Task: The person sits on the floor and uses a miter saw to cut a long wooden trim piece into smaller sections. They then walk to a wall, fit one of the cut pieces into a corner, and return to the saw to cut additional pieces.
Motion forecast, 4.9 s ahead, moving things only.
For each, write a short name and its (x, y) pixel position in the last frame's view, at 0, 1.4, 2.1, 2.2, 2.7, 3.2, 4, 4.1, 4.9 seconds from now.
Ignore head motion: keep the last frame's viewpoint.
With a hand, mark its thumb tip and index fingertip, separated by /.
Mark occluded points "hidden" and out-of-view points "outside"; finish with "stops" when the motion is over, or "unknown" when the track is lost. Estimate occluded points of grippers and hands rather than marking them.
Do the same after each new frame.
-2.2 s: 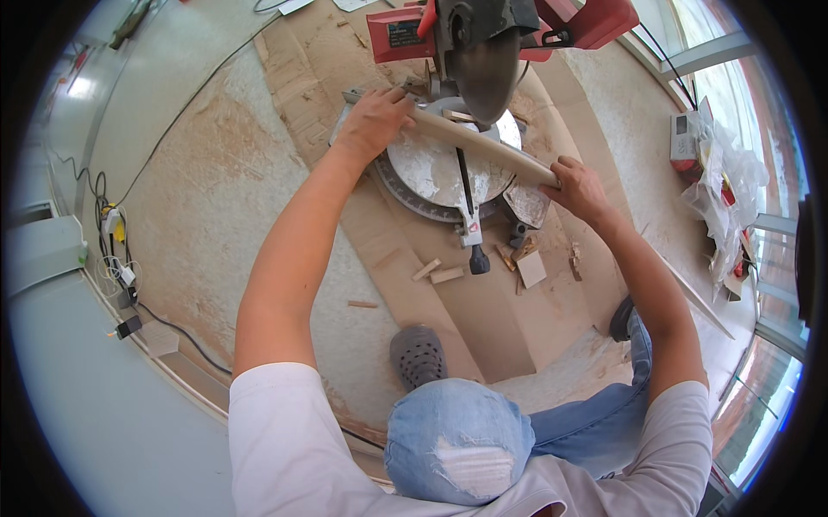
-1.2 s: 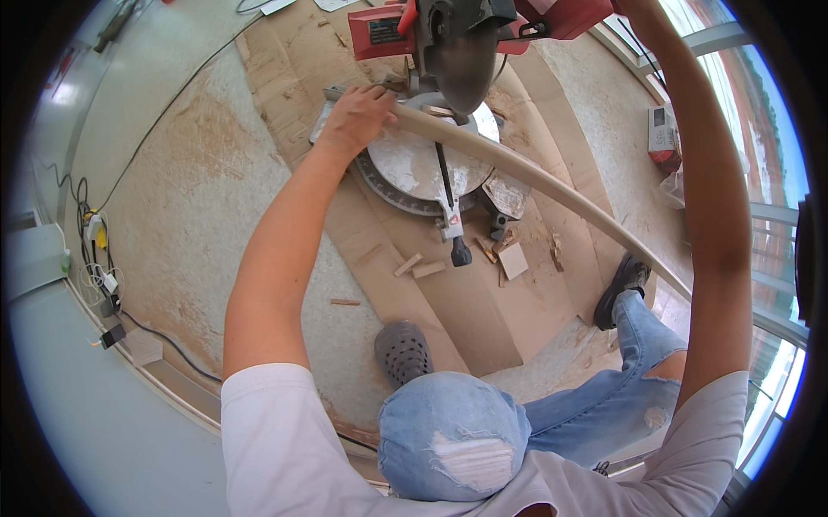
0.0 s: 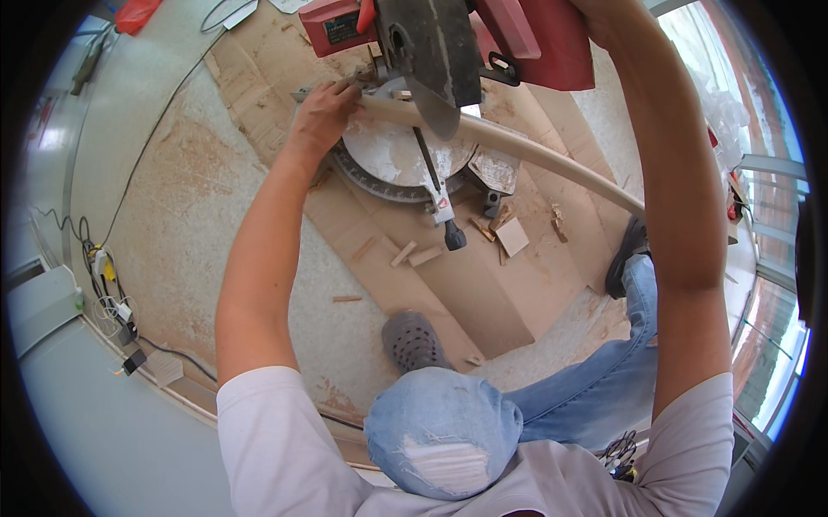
long wooden trim board: (537, 154) (585, 172) (614, 191) (601, 170) (601, 170) (601, 170) (601, 170) (601, 170) (603, 238)
short wooden trim piece: hidden hidden hidden (384, 110) (345, 104) (230, 178) (301, 173) (319, 167) (367, 104)
red miter saw: (433, 52) (425, 72) (427, 109) (431, 114) (393, 22) (406, 3) outside outside (414, 5)
left hand: (359, 107)/(356, 98) (360, 109)/(356, 101) (352, 112)/(358, 102) (356, 110)/(361, 101) (314, 112)/(310, 106) (199, 181)/(205, 175) (271, 186)/(266, 166) (292, 175)/(287, 158) (341, 107)/(346, 92)
right hand: outside (526, 24)/(524, 9) (526, 152)/(541, 120) (526, 161)/(542, 131) outside outside outside outside (599, 227)/(600, 205)

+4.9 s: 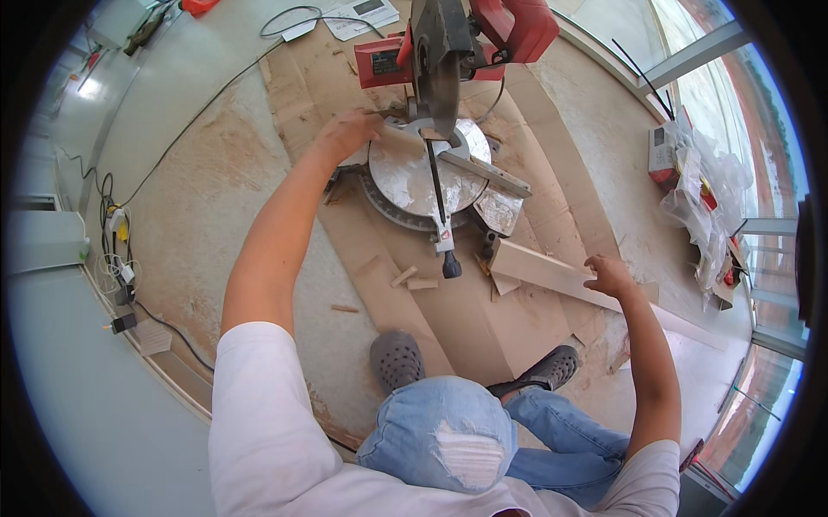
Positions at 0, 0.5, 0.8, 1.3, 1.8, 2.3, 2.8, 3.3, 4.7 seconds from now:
long wooden trim board: (589, 287) (555, 298) (555, 298) (555, 298) (555, 298) (555, 298) (555, 298) (555, 298) (672, 340)
short wooden trim piece: (396, 137) (416, 138) (406, 141) (413, 143) (414, 144) (415, 146) (415, 145) (415, 145) hidden
red miter saw: (442, 58) (442, 58) (437, 82) (440, 102) (434, 112) (439, 124) (416, 153) (430, 146) hidden
left hand: (373, 135)/(379, 123) (394, 137)/(395, 125) (383, 142)/(385, 129) (386, 136)/(390, 128) (387, 137)/(392, 128) stops
right hand: (590, 280)/(593, 259) outside outside (515, 17)/(517, 17) (516, 22)/(519, 19) (531, 56)/(533, 48) (534, 156)/(550, 133) (536, 135)/(550, 112) (746, 340)/(730, 348)

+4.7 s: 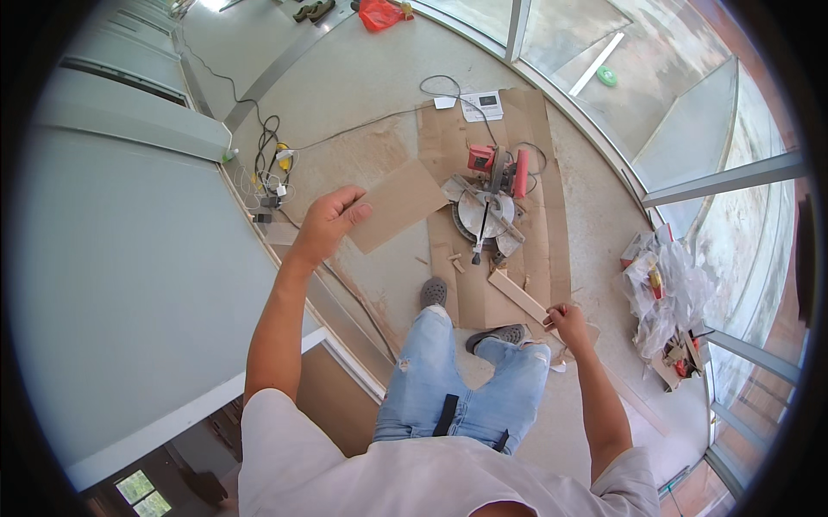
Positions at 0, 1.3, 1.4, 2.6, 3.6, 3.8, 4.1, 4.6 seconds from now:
short wooden trim piece: (392, 206) (261, 481) (256, 480) (211, 495) outside outside outside outside
left hand: (371, 208)/(373, 205) (267, 477)/(274, 471) (262, 476)/(268, 469) (218, 499)/(219, 492) outside outside outside outside
right hand: (551, 310)/(547, 313) (241, 478)/(239, 480) (235, 478)/(233, 480) (198, 490)/(201, 489) (203, 489)/(203, 487) (207, 500)/(207, 499) (215, 513)/(216, 511) (205, 515)/(207, 513)

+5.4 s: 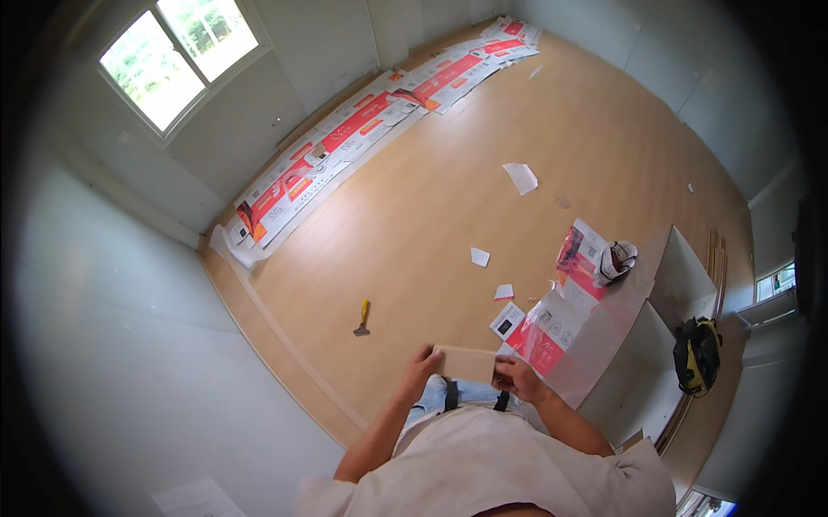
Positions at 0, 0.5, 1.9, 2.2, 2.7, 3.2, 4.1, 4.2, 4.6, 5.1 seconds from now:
short wooden trim piece: (466, 363) (443, 207) (383, 58) (386, 57) (390, 42) (386, 42) (392, 25) (389, 29) (384, 54) (379, 68)
left hand: (440, 351)/(446, 350) (418, 202)/(423, 210) (370, 54)/(373, 58) (373, 53)/(376, 57) (376, 40)/(380, 44) (374, 41)/(377, 43) (384, 26)/(385, 29) (383, 29)/(383, 32) (378, 57)/(377, 61) (375, 68)/(371, 71)
right hand: (498, 364)/(489, 369) (468, 204)/(470, 209) (498, 86)/(497, 89) (505, 57)/(504, 59) (485, 88)/(486, 90) (468, 54)/(469, 56) (401, 23)/(404, 26) (399, 28)/(402, 30) (388, 52)/(391, 52) (386, 69)/(386, 68)

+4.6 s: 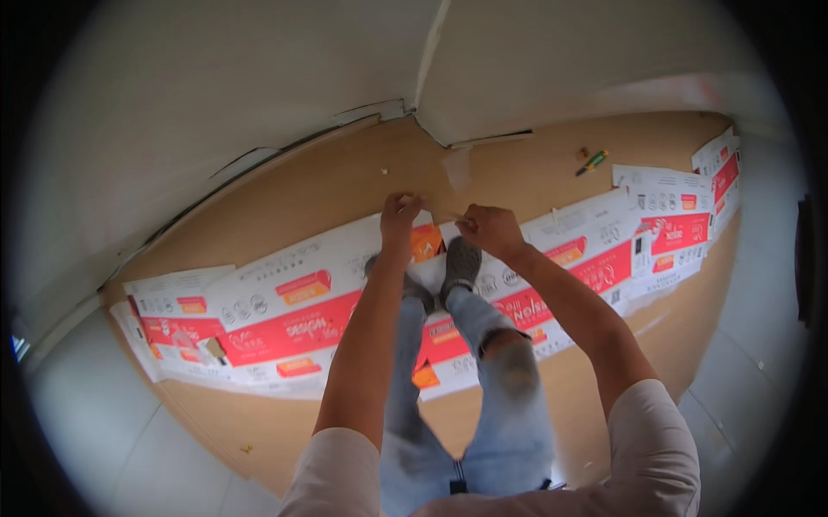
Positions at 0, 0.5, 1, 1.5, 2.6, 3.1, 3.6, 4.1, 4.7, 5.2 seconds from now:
short wooden trim piece: (440, 212) (433, 132) (430, 129) (431, 131) (424, 130) (423, 129) (427, 130) stops
left hand: (418, 196)/(410, 187) (425, 119)/(411, 111) (426, 120)/(413, 109) (426, 121)/(412, 109) (441, 153)/(424, 131) (441, 151)/(424, 130) stops
right hand: (460, 222)/(472, 220) (448, 155)/(451, 149) (451, 158)/(455, 154) (445, 153)/(452, 153) (530, 136)/(542, 130) (528, 134)/(538, 127) (529, 131)/(533, 130) (525, 132)/(534, 127) stops

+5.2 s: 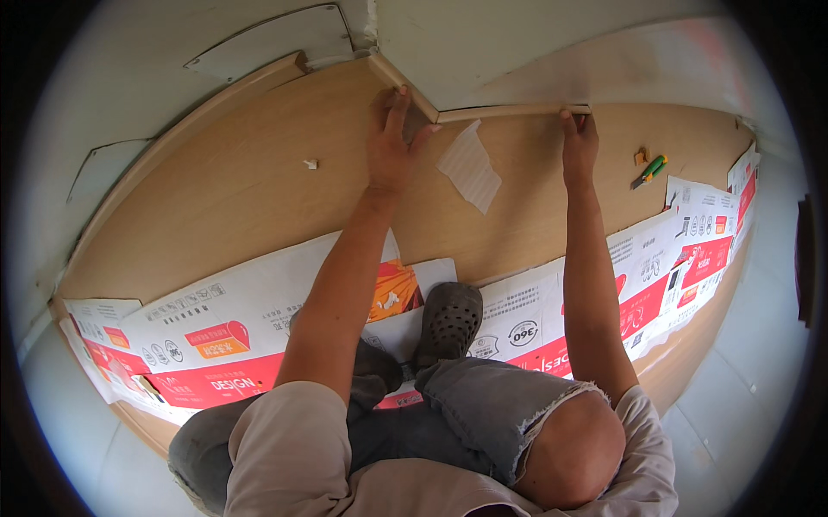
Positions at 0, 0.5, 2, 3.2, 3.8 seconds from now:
left hand: (436, 127)/(405, 86) (438, 127)/(405, 85) (426, 114)/(385, 79) (431, 117)/(382, 74) (419, 108)/(358, 56)

